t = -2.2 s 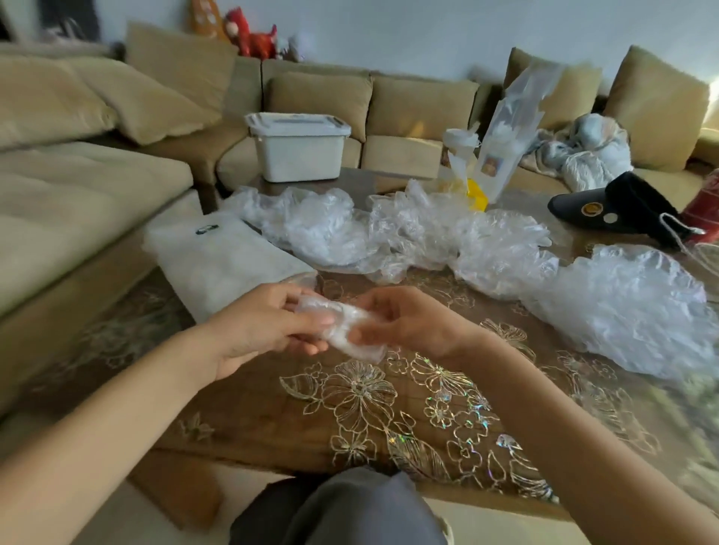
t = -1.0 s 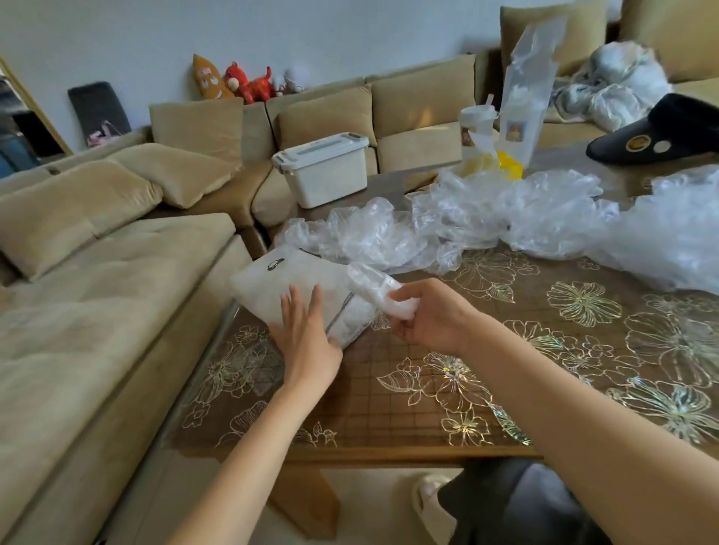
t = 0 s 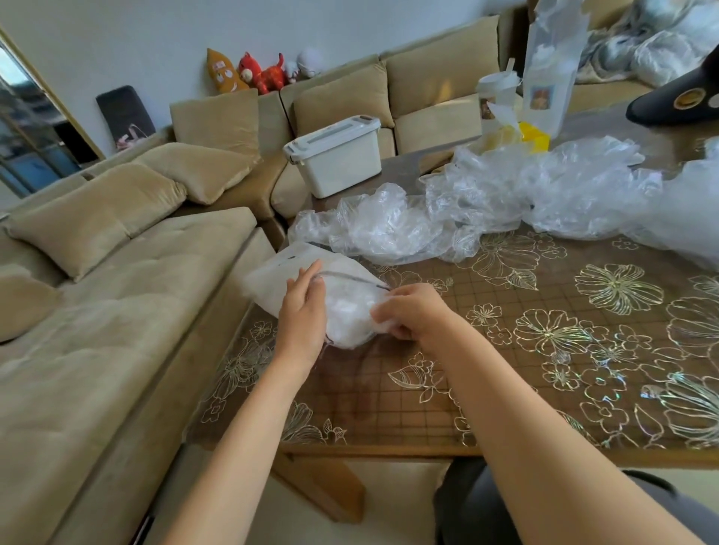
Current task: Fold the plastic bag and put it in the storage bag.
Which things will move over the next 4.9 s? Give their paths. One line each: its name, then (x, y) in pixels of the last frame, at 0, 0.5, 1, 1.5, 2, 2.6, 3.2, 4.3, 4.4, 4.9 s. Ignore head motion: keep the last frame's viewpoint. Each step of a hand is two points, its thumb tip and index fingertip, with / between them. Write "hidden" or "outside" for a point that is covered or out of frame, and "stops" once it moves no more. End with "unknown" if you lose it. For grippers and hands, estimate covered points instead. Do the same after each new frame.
white drawstring storage bag: (315, 290) (306, 288) (325, 287) (347, 283) stops
clear elastic-rimmed plastic bag: hidden hidden hidden hidden (477, 241) (505, 214) (577, 255) (574, 326) (579, 324) (578, 312)
left hand: (317, 276)/(322, 254) (343, 297)/(341, 265) (364, 324)/(356, 286) (428, 291)/(430, 273) (443, 319)/(441, 293) (495, 228)/(498, 224) (533, 220)/(529, 212) (574, 325)/(528, 269) (576, 318)/(535, 266) (537, 329)/(549, 321)
right hand: (373, 322)/(372, 310) (359, 297)/(368, 292) (449, 277)/(438, 277) (438, 265)/(440, 241) (501, 271)/(486, 266) (586, 261)/(561, 252) (626, 218)/(627, 231) (583, 307)/(582, 272) (614, 291)/(615, 254) (599, 347)/(597, 324)

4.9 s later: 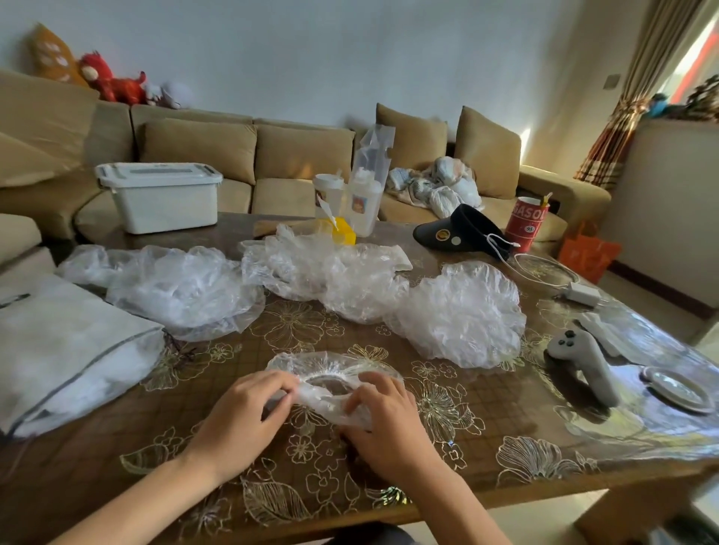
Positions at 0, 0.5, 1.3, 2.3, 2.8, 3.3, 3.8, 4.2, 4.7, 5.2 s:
clear elastic-rimmed plastic bag: (329, 385) (329, 393) (330, 389) (276, 452) (267, 422) (310, 371) (294, 395) (316, 394) (321, 396) (306, 403)
left hand: (295, 400)/(305, 393) (275, 424)/(299, 392) (281, 378)/(259, 374) (275, 375)/(286, 365) (262, 352)/(274, 344) (281, 322)/(284, 315) (244, 372)/(233, 341) (290, 391)/(286, 358) (294, 404)/(286, 362) (341, 391)/(340, 362)
right hand: (338, 418)/(343, 396) (350, 417)/(353, 390) (381, 371)/(391, 367) (259, 398)/(258, 409) (302, 501)/(291, 505) (368, 393)/(364, 404) (347, 355)/(336, 342) (306, 364)/(299, 350) (376, 362)/(371, 356) (399, 360)/(396, 342)

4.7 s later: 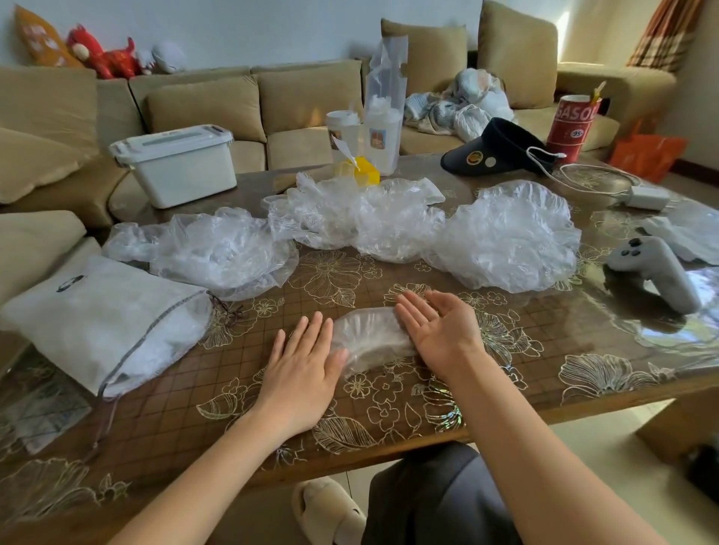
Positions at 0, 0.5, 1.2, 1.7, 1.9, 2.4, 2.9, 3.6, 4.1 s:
clear elastic-rimmed plastic bag: (368, 337) (356, 346) (377, 329) (394, 341) (402, 350) (358, 329) (304, 314) (355, 316) (339, 328)
left hand: (344, 347)/(329, 309) (388, 330)/(383, 303) (386, 290)/(389, 280) (373, 307)/(376, 296) (354, 298)/(377, 303) (352, 322)/(362, 317) (313, 320)/(315, 309) (356, 311)/(372, 308) (336, 334)/(348, 312)
right hand: (420, 298)/(414, 293) (444, 293)/(438, 275) (381, 294)/(367, 299) (401, 306)/(389, 293) (404, 320)/(397, 311) (401, 310)/(381, 272) (325, 350)/(320, 333) (337, 326)/(354, 310) (364, 328)/(364, 314)

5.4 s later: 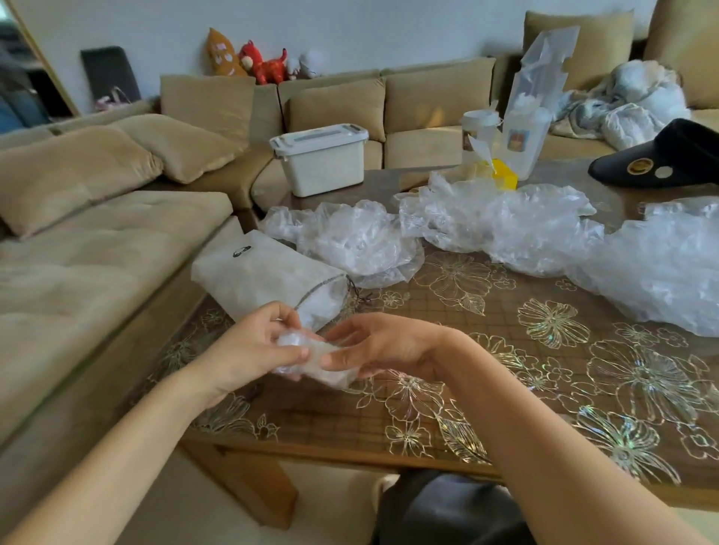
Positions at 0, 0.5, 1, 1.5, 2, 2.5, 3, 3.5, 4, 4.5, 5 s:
white drawstring storage bag: (270, 281) (268, 276) (266, 285) (271, 301) (280, 297) (283, 301) (266, 286) (265, 292) stops
clear elastic-rimmed plastic bag: (317, 358) (363, 303) (326, 267) (281, 313) hidden hidden hidden hidden hidden hidden hidden
clear elastic-rimmed plastic bag: (359, 242) (359, 242) (359, 242) (359, 242) (359, 242) (359, 242) (359, 242) (415, 245) (520, 357) (529, 390) (546, 395)
crumpled clear plastic bag: hidden hidden hidden hidden hidden hidden hidden (379, 270) (403, 281) stops
left hand: (311, 355)/(302, 331) (307, 304)/(300, 264) (283, 275)/(298, 259) (261, 280)/(279, 252) (283, 305)/(303, 273) (326, 348)/(307, 298) (303, 324)/(298, 303) (318, 330)/(320, 306) (481, 393)/(461, 301) (453, 442)/(493, 393) (523, 331)/(506, 302)
right hand: (322, 367)/(322, 350) (361, 301)/(360, 298) (322, 271)/(320, 265) (271, 329)/(292, 336) (275, 322)/(275, 317) (373, 313)/(352, 309) (378, 299)/(391, 293) (456, 235)/(451, 219) (605, 430)/(583, 444) (596, 383)/(606, 367) (645, 352)/(696, 411)

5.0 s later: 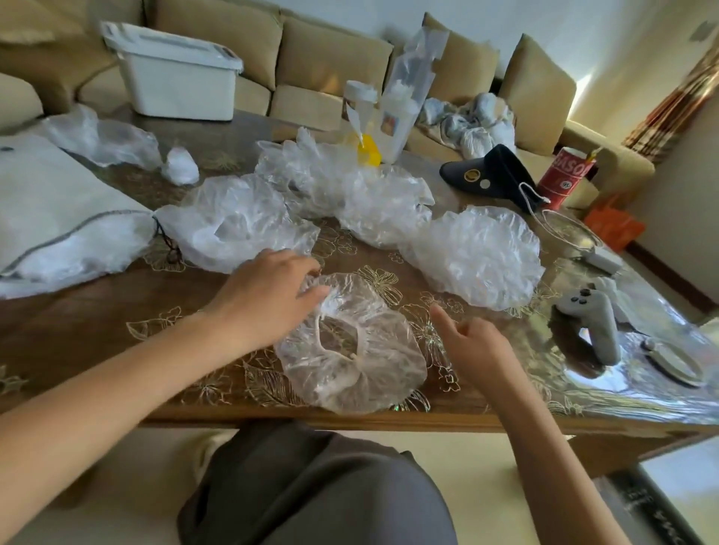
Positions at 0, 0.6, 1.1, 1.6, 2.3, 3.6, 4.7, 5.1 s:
clear elastic-rimmed plastic bag: (351, 343) (368, 295) (347, 322) (351, 328) (331, 331) (325, 314) (324, 307) (337, 301)
left hand: (336, 281)/(330, 256) (321, 240)/(321, 246) (287, 275)/(275, 273) (340, 309)/(343, 275) (334, 311)/(324, 267) (281, 329)/(293, 325) (285, 275)/(265, 285) (310, 256)/(289, 275)
right hand: (425, 307)/(447, 353) (408, 303)/(402, 316) (422, 322)/(423, 318) (400, 286)/(405, 320) (335, 297)/(333, 269) (380, 340)/(373, 335) (372, 283)/(385, 297) (363, 260)/(371, 246)

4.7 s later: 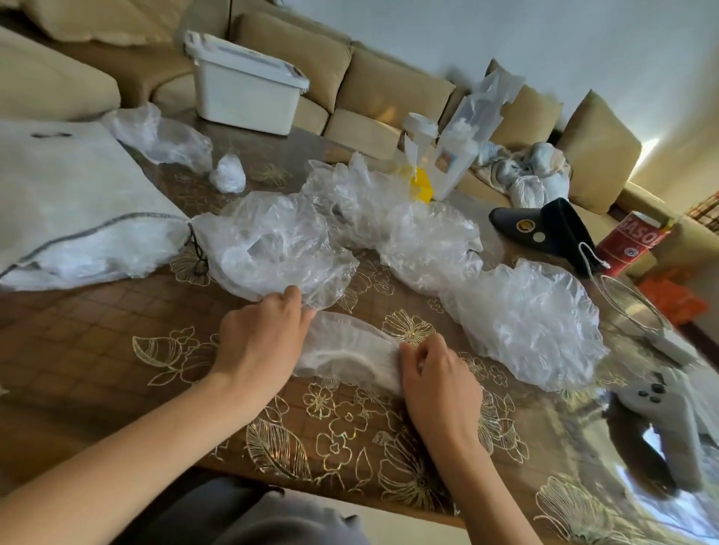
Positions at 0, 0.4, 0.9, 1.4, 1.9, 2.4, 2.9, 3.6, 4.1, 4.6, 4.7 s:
clear elastic-rimmed plastic bag: (348, 352) (366, 355) (380, 338) (374, 331) (377, 340) (368, 322) (365, 292) (386, 293) (388, 306) (370, 317) (358, 313)
left hand: (313, 310)/(290, 317) (347, 300)/(319, 318) (365, 214)/(369, 245) (371, 287)/(369, 280) (368, 254)/(381, 296) (377, 305)/(382, 295) (366, 280)/(366, 263) (377, 304)/(391, 285) (374, 304)/(386, 301) (372, 304)/(371, 294) (351, 298)/(353, 279)
right hand: (408, 334)/(419, 354) (405, 312)/(417, 296) (371, 308)/(364, 312) (392, 300)/(384, 299) (405, 312)/(391, 298) (409, 317)/(404, 270) (366, 316)/(360, 309) (378, 305)/(412, 289) (393, 316)/(405, 314) (382, 341)/(371, 345) (381, 348)/(365, 345)

